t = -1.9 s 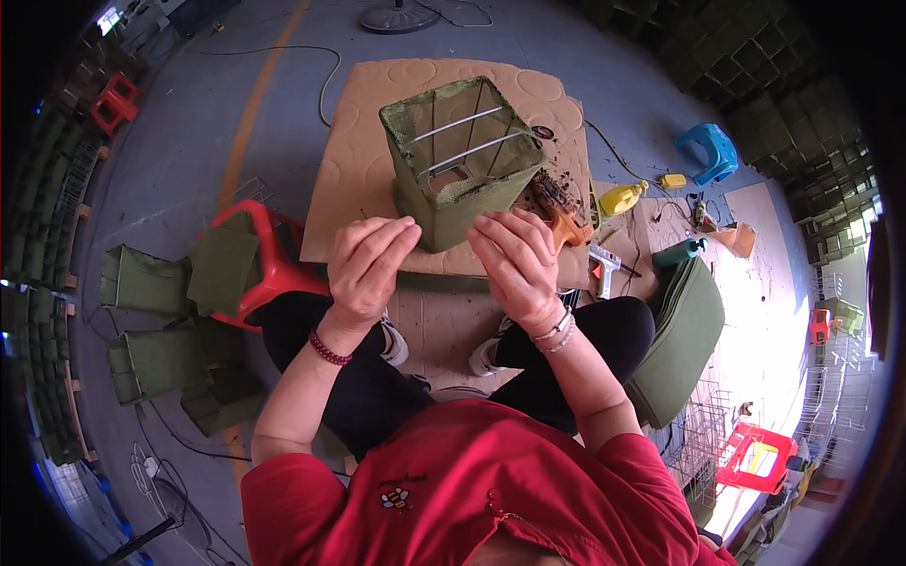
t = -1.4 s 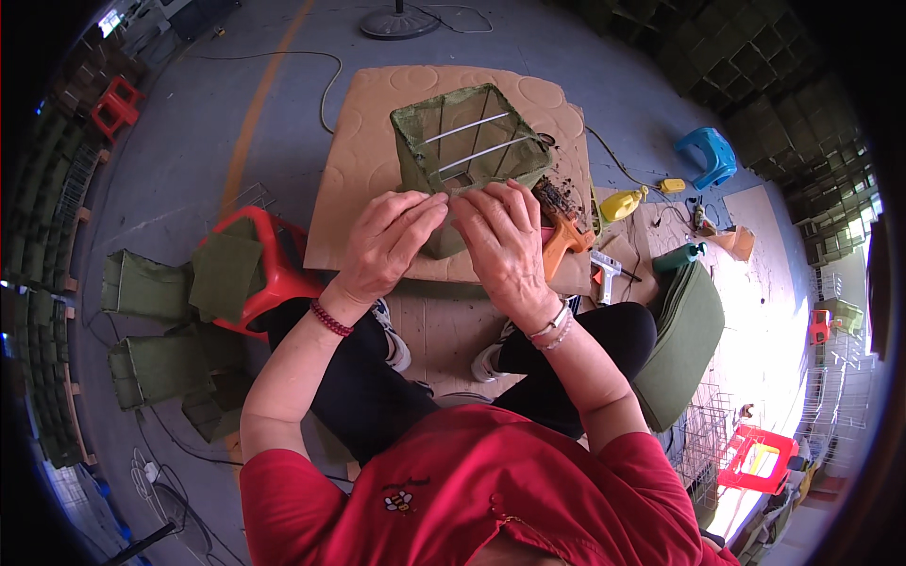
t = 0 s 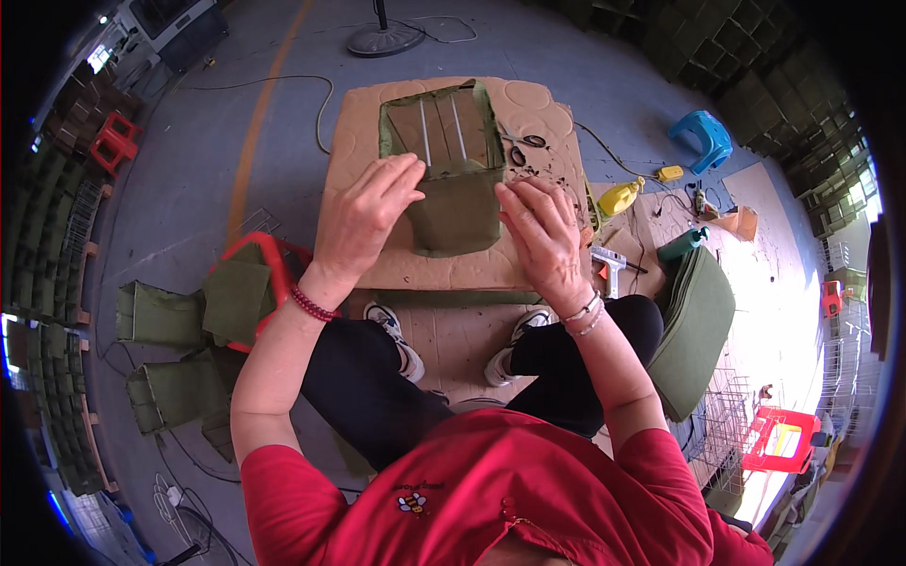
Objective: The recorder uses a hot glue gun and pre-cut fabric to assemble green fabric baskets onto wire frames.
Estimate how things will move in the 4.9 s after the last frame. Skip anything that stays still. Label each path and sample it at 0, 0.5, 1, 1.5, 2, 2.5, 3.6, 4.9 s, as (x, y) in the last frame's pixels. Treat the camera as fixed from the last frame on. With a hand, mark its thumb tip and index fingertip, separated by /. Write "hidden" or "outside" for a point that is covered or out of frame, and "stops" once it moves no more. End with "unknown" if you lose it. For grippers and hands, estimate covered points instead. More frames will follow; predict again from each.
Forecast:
green fabric basket on wire frame: (444, 166) (476, 167) (479, 168) (472, 166) (454, 178) (470, 182) (449, 184) (449, 184)
left hand: (415, 194)/(423, 168) (469, 199)/(484, 174) (473, 199)/(498, 154) (496, 185)/(524, 147) (411, 217)/(423, 174) (423, 154)/(416, 119) (427, 198)/(451, 147) (389, 177)/(390, 163)
right hand: (506, 220)/(504, 185) (509, 212)/(499, 181) (523, 199)/(522, 184) (521, 196)/(510, 181) (551, 155)/(546, 127) (543, 156)/(524, 165) (477, 245)/(483, 193) (520, 246)/(510, 226)

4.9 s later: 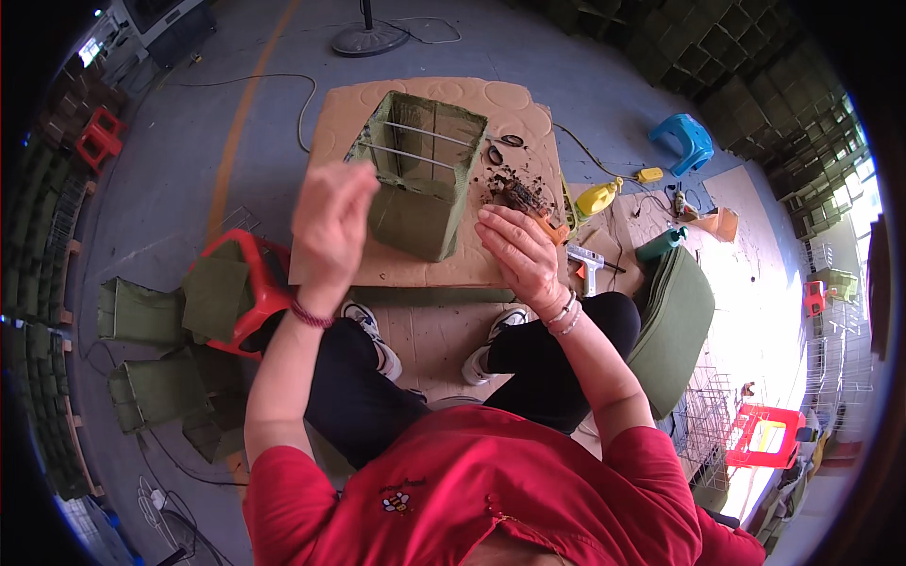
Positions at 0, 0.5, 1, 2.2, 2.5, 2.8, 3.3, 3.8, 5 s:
left hand: (363, 173)/(363, 159) (426, 228)/(439, 202) (443, 205)/(455, 175) (401, 209)/(419, 180) (417, 202)/(429, 168) (420, 200)/(428, 164) (417, 197)/(431, 163) (423, 184)/(430, 139) (431, 194)/(445, 163)
right hand: (492, 241)/(481, 221) (474, 222)/(458, 192) (471, 220)/(461, 209) (492, 211)/(474, 180) (475, 228)/(469, 186) (462, 218)/(474, 166) (462, 218)/(459, 187) (468, 197)/(466, 168) (497, 177)/(492, 151)

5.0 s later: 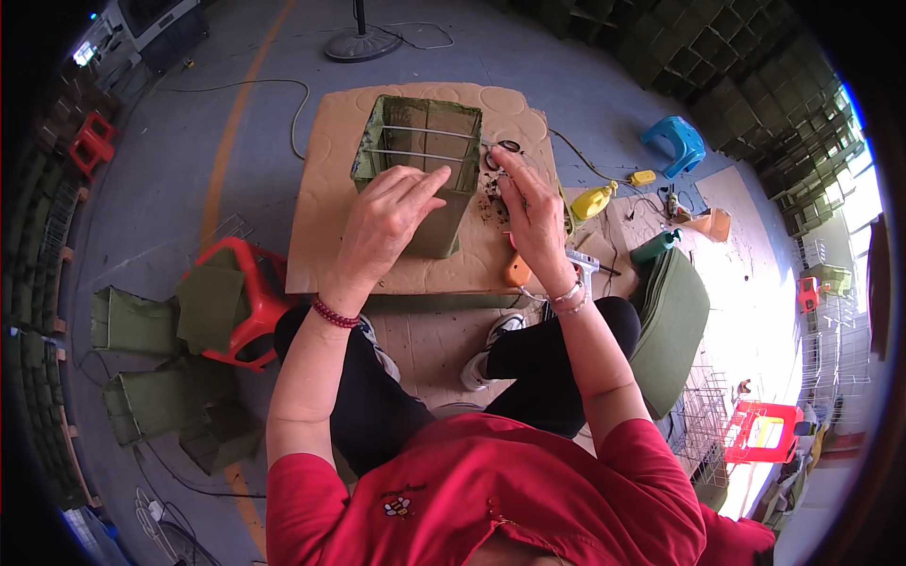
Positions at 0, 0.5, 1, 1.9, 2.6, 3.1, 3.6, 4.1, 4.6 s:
left hand: (435, 200)/(450, 168) (406, 166)/(407, 142) (374, 173)/(374, 151) (312, 155)/(322, 129) (414, 205)/(411, 168) (402, 200)/(409, 163) (302, 164)/(305, 148) (363, 153)/(351, 132) (371, 161)/(354, 135)
right hand: (501, 182)/(496, 157) (464, 210)/(455, 178) (428, 207)/(419, 175) (372, 212)/(371, 167) (427, 214)/(426, 167) (425, 210)/(416, 175) (389, 208)/(386, 175) (390, 193)/(386, 171) (424, 108)/(429, 110)

